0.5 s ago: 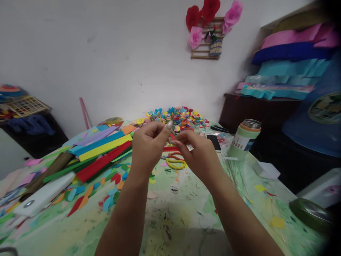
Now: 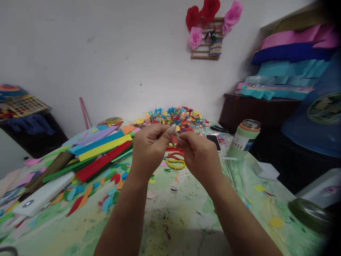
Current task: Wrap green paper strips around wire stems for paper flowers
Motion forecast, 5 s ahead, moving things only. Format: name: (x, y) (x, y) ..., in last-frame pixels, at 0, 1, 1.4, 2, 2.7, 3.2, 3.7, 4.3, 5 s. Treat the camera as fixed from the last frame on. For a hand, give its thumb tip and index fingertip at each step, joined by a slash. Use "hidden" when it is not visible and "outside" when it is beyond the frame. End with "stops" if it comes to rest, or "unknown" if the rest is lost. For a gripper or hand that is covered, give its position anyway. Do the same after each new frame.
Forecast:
wire stems wrapped with green paper strip: (178, 141) (175, 155) (173, 148) (173, 148) (174, 152) (177, 162) (169, 166) (167, 150) (168, 145)
left hand: (175, 128)/(176, 137) (167, 122)/(167, 132) (168, 124)/(169, 133) (174, 125)/(172, 136) (168, 129)/(172, 138) (169, 128)/(172, 139) (158, 120)/(161, 135) (159, 120)/(158, 135) (159, 117)/(154, 135)
right hand: (182, 140)/(178, 145) (163, 154)/(171, 150) (170, 147)/(168, 156) (171, 146)/(173, 149) (170, 148)/(170, 157) (172, 142)/(164, 153) (159, 158)/(161, 159) (169, 150)/(171, 157) (174, 147)/(178, 153)

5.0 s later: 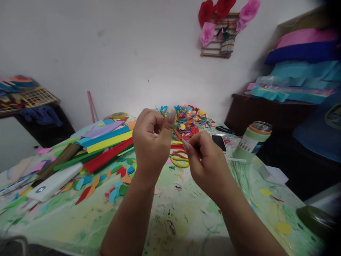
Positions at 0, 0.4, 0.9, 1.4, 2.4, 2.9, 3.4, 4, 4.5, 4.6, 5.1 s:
wire stems wrapped with green paper strip: (182, 142) (181, 140) (185, 146) (185, 150) (180, 143) (179, 143) (170, 151) (187, 154) (185, 154) (185, 155) (187, 157)
left hand: (176, 112)/(169, 131) (178, 113)/(167, 133) (175, 114)/(166, 133) (179, 117)/(163, 135) (179, 118)/(166, 135) (171, 115)/(160, 132) (155, 108)/(148, 125) (183, 116)/(171, 134) (177, 113)/(165, 132) stops
right hand: (187, 145)/(190, 150) (186, 144)/(185, 143) (185, 143)/(180, 138) (183, 142)/(182, 143) (183, 144)/(181, 148) (183, 145)/(181, 148) (215, 134)/(216, 142) (188, 147)/(182, 150) (181, 153)/(181, 160) (183, 151)/(178, 154) (184, 154)/(181, 152)

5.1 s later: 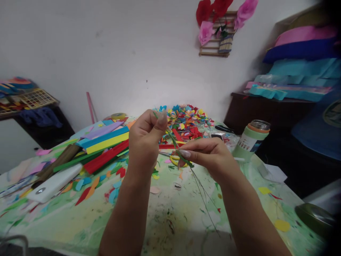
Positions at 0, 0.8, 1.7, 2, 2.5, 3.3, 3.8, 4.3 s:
wire stems wrapped with green paper strip: (183, 156) (176, 152) (173, 138) (178, 139) (180, 143) (183, 138) (187, 135) (188, 134)
left hand: (172, 113)/(162, 132) (153, 107)/(147, 126) (163, 111)/(156, 130) (176, 115)/(168, 136) (172, 115)/(167, 135) (169, 116)/(172, 130) (178, 116)/(177, 123) (190, 127)/(183, 134)
right hand: (180, 154)/(178, 152) (178, 156)/(176, 154) (170, 151)/(177, 129) (177, 144)/(173, 139) (182, 143)/(181, 151) (185, 137)/(187, 142) (189, 137)/(193, 143) (189, 138)/(190, 144)

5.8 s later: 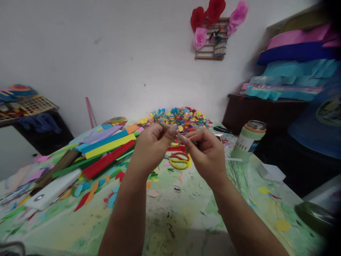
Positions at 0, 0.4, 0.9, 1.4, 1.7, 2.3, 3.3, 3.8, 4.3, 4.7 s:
wire stems wrapped with green paper strip: (182, 138) (190, 137) (188, 138) (190, 136) (191, 137) (194, 138) (197, 136) (194, 137) stops
left hand: (174, 127)/(175, 138) (189, 128)/(188, 143) (183, 131)/(184, 142) (183, 128)/(183, 144) (184, 130)/(186, 145) (194, 129)/(191, 148) (189, 127)/(193, 144) (189, 133)/(191, 145) (190, 129)/(188, 140) (191, 131)/(190, 142)
right hand: (180, 140)/(188, 145) (193, 140)/(194, 147) (188, 140)/(196, 143) (192, 138)/(197, 143) (192, 138)/(199, 141) (195, 141)/(203, 148) (201, 137)/(211, 144) (199, 138)/(206, 141) stops

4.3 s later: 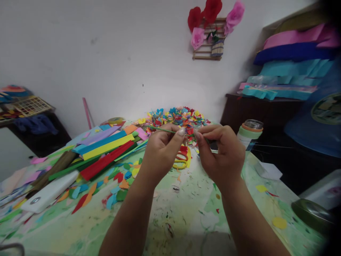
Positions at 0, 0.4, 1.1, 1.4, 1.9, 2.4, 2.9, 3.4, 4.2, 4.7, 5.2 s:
wire stems wrapped with green paper strip: (191, 135) (192, 134) (193, 137) (192, 137) (192, 136) (190, 136) (191, 134) (191, 135) (193, 135) (191, 136) (195, 147)
left hand: (186, 129)/(185, 140) (188, 130)/(186, 141) (191, 138)/(190, 147) (188, 139)/(187, 148) (188, 130)/(186, 142) (184, 136)/(178, 143) (187, 129)/(183, 141) (187, 132)/(184, 140) (190, 133)/(188, 142) (189, 136)/(187, 143) (187, 135)/(194, 155)
right hand: (197, 136)/(204, 144) (197, 136)/(202, 142) (195, 135)/(204, 140) (194, 137)/(204, 143) (198, 136)/(208, 142) (197, 137)/(204, 143) (198, 136)/(202, 143) (194, 135)/(202, 139) (196, 134)/(205, 139) (194, 135)/(203, 139) (197, 149)/(206, 160)

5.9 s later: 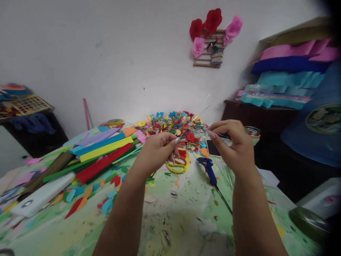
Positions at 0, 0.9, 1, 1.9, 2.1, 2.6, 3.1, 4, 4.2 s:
wire stems wrapped with green paper strip: (182, 135) (188, 143) (188, 143) (193, 140) (193, 139) (193, 139) (194, 135) (189, 133) (190, 135)
left hand: (181, 140)/(179, 149) (175, 147)/(178, 150) (175, 149)/(178, 153) (177, 153)/(183, 153) (179, 152)/(183, 151) (178, 147)/(182, 145) (179, 147)/(181, 142) (177, 142)/(183, 138) (178, 143)/(186, 139)
right hand: (210, 134)/(211, 137) (194, 141)/(196, 151) (193, 141)/(196, 151) (195, 133)/(190, 139) (196, 133)/(191, 138) (199, 131)/(194, 139) (200, 131)/(196, 139) (191, 144)/(186, 131) (187, 137)/(183, 140)

